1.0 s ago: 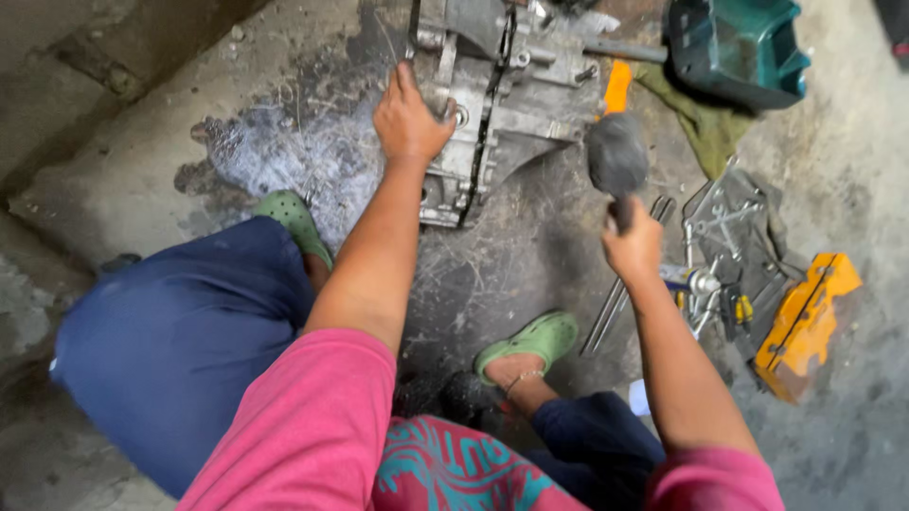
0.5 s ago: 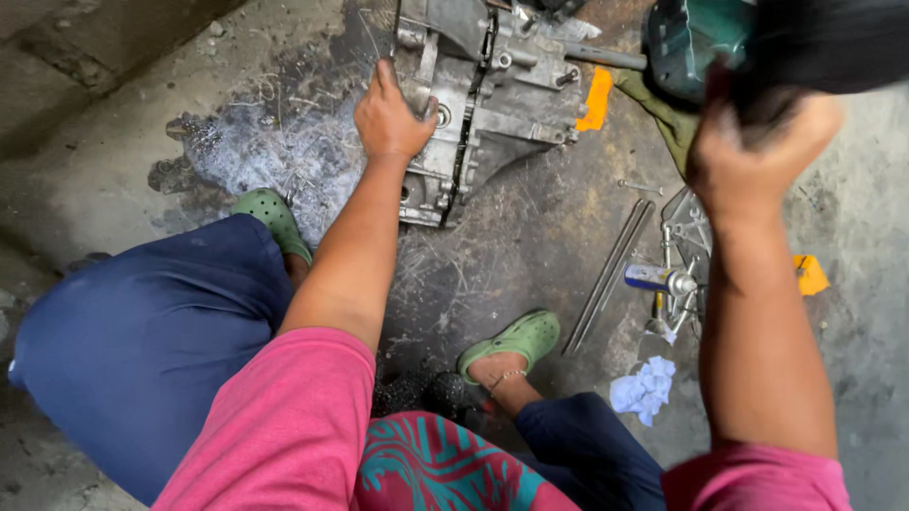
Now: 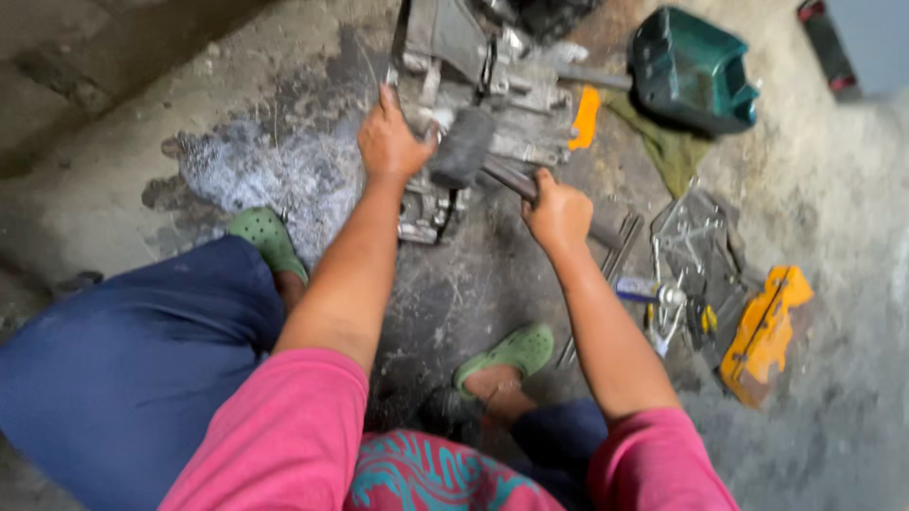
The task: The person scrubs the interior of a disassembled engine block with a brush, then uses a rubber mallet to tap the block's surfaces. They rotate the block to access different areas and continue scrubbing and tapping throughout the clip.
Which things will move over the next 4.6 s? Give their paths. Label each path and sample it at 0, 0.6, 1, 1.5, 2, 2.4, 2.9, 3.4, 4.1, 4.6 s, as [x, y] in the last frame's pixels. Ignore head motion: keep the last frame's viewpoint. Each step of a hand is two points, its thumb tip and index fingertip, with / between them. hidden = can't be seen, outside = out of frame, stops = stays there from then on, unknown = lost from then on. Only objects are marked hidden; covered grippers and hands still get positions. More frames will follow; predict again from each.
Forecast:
black rubber mallet: [490, 165] [501, 179] [457, 213] [499, 174] [569, 134] [621, 117] [604, 74] [613, 61] [621, 71] outside
left hand: [436, 122]/[384, 80] [433, 123]/[376, 79] [427, 116]/[369, 75] [421, 122]/[359, 79] [418, 120]/[358, 76] [414, 122]/[355, 80] [440, 128]/[386, 83] [447, 131]/[392, 84] [443, 127]/[390, 82] [442, 120]/[392, 67]
right hand: [533, 197]/[543, 177] [537, 205]/[547, 187] [500, 221]/[516, 209] [526, 205]/[543, 184] [546, 179]/[557, 169] [601, 158]/[616, 133] [629, 133]/[647, 114] [641, 107]/[658, 102] [657, 94]/[668, 85] outside

